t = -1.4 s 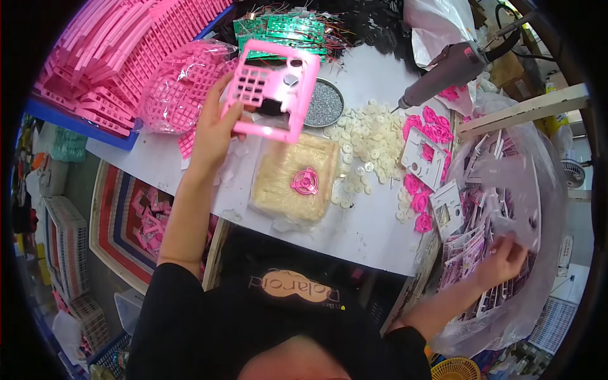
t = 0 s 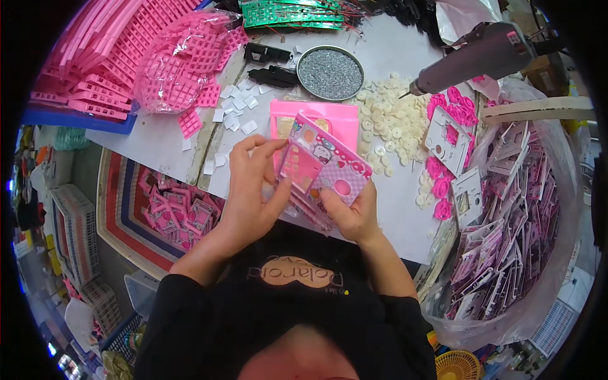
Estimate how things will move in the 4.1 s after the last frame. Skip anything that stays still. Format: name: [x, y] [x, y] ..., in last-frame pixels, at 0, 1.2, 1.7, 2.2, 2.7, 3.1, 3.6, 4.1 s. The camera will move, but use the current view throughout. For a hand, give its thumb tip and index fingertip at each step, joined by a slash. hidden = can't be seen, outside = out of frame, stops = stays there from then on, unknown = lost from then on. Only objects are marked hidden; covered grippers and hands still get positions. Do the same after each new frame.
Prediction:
pink plastic toy panel frame: [313, 128] [311, 151] [296, 138] [310, 132] [337, 132] [312, 149] [317, 157] [317, 160]
cartoon-printed faceplate: [324, 169] [293, 167] [290, 150] [302, 143] hidden hidden hidden hidden
left hand: [287, 180]/[281, 141] [292, 194]/[258, 134] [248, 126]/[250, 112] [257, 138]/[264, 147] [276, 125]/[285, 105] [261, 165]/[281, 149] [294, 205]/[307, 168] [289, 205]/[303, 172]
right hand: [324, 190]/[327, 160] [312, 201]/[321, 146] [326, 199]/[323, 161] [333, 189]/[327, 165] [360, 143]/[361, 123] [341, 165]/[339, 129] [340, 166]/[332, 132] [392, 151]/[393, 145]

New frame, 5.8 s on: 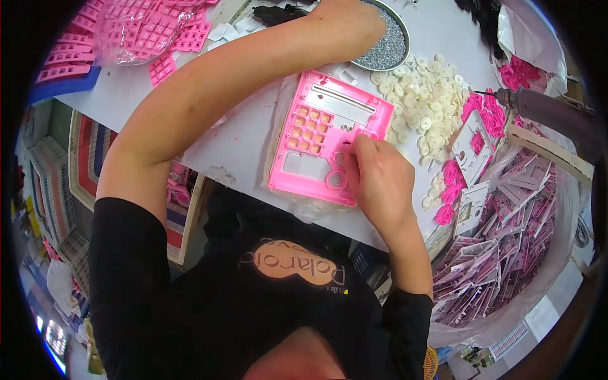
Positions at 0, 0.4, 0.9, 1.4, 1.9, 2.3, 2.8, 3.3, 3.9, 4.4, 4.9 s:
gray electric screwdriver: [556, 114] [556, 114] [497, 247] [483, 250] [438, 227] [537, 217] [574, 101] stops
pink button keypad: hidden hidden hidden hidden hidden hidden [223, 43] [301, 167] [310, 143] [310, 138] [310, 133]
left hand: [358, 36]/[351, 35] [360, 31]/[348, 31] [338, 176]/[348, 172] [333, 175]/[342, 162] [324, 178]/[332, 169] [228, 51]/[221, 40] [206, 57]/[206, 63] [276, 158]/[299, 156] [238, 157]/[257, 157] [226, 122]/[239, 118] outside
right hand: [347, 155]/[358, 154] [559, 171]/[571, 154] [469, 259]/[498, 181] [418, 231]/[434, 188] [347, 180]/[361, 167] [507, 192]/[515, 141] [493, 202]/[541, 213] [309, 188]/[314, 180] [319, 141]/[307, 126] [299, 193]/[302, 128] [293, 202]/[299, 131]

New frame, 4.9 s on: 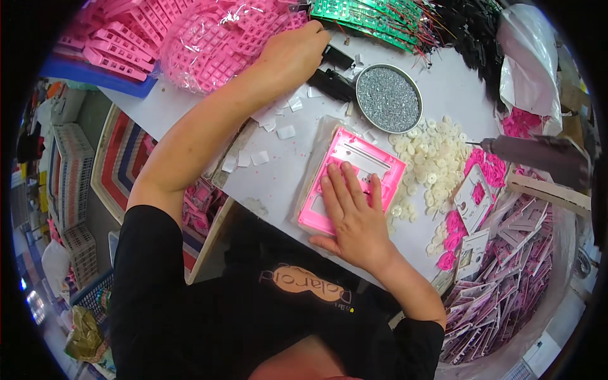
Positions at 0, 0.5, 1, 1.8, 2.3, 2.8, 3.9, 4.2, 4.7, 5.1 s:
green and brown circuit board with wires: hidden hidden hidden outside [339, 161] [307, 137] [337, 230] [348, 245] [345, 181] [343, 178]
left hand: [319, 57]/[323, 42] [356, 12]/outside outside outside [304, 169]/[280, 106] [292, 144]/[310, 118] [320, 228]/[331, 223] [317, 263]/[332, 246] [295, 260]/[312, 219] [307, 201]/[314, 183]
right hand: [314, 238]/[327, 178] [320, 238]/[328, 192] [323, 241]/[327, 213] [373, 208]/[376, 186] [357, 162]/[354, 145] [420, 175]/[399, 171] [444, 302]/[482, 266] [354, 255]/[350, 225] [351, 181]/[351, 157] [349, 178]/[353, 152]

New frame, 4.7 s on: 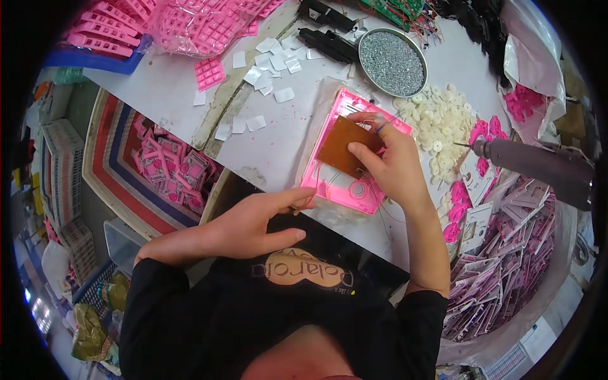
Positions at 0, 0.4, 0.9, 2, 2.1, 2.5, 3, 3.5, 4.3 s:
gray electric screwdriver: [540, 166] [540, 166] [540, 166] [533, 157] [516, 188] [494, 209] [478, 178] [491, 192] [457, 201]
left hand: [297, 232]/[314, 187] [309, 168]/[316, 146] [317, 183]/[333, 156] [380, 105]/[378, 99] [361, 149]/[363, 144] [351, 168]/[350, 162] [334, 172]/[329, 166] [338, 167]/[343, 159] [386, 50]/[381, 49]
right hand: [355, 146]/[355, 121] [353, 143]/[357, 115] [329, 185]/[343, 145] [517, 168]/[506, 106] [491, 200]/[488, 133] [449, 231]/[457, 173] [416, 155]/[422, 131] [446, 199]/[438, 147] [385, 201]/[390, 163]

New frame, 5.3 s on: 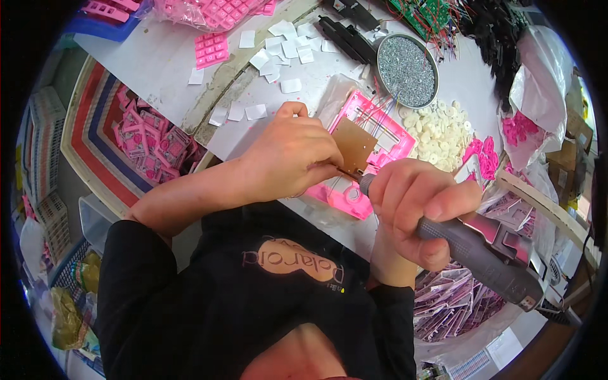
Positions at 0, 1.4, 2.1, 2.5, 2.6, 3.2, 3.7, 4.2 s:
gray electric screwdriver: [465, 245] [458, 150] [555, 183] stops
left hand: [331, 175]/[333, 167] [304, 173]/[315, 167] [320, 188]/[329, 182] [326, 175]/[338, 157] [328, 175]/[340, 152] [319, 196]/[311, 188] [323, 182]/[322, 183] [327, 193]/[324, 190]
right hand: [436, 273]/[435, 214] [374, 140]/[378, 101] [368, 184]/[375, 157] [342, 177]/[342, 145] [342, 177]/[343, 147] [347, 204]/[353, 193] [339, 188]/[336, 173] [339, 186]/[338, 179]

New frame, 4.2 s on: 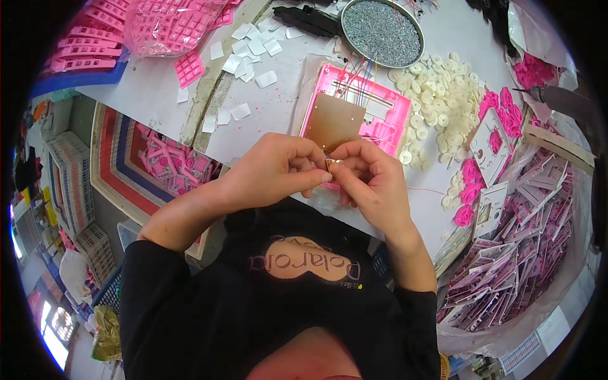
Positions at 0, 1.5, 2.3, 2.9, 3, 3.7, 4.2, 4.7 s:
left hand: [324, 176]/[322, 173] [321, 172]/[321, 171] [320, 157]/[319, 148] [309, 166]/[325, 158] [308, 165]/[324, 155] [280, 175]/[287, 141] [307, 145]/[320, 133] [336, 180]/[342, 173]
right hand: [335, 166]/[335, 160] [334, 171]/[335, 161] [324, 178]/[325, 168] [331, 176]/[324, 159] [334, 183]/[323, 162] [328, 182]/[316, 155] [329, 186]/[316, 160] [357, 183]/[357, 167]

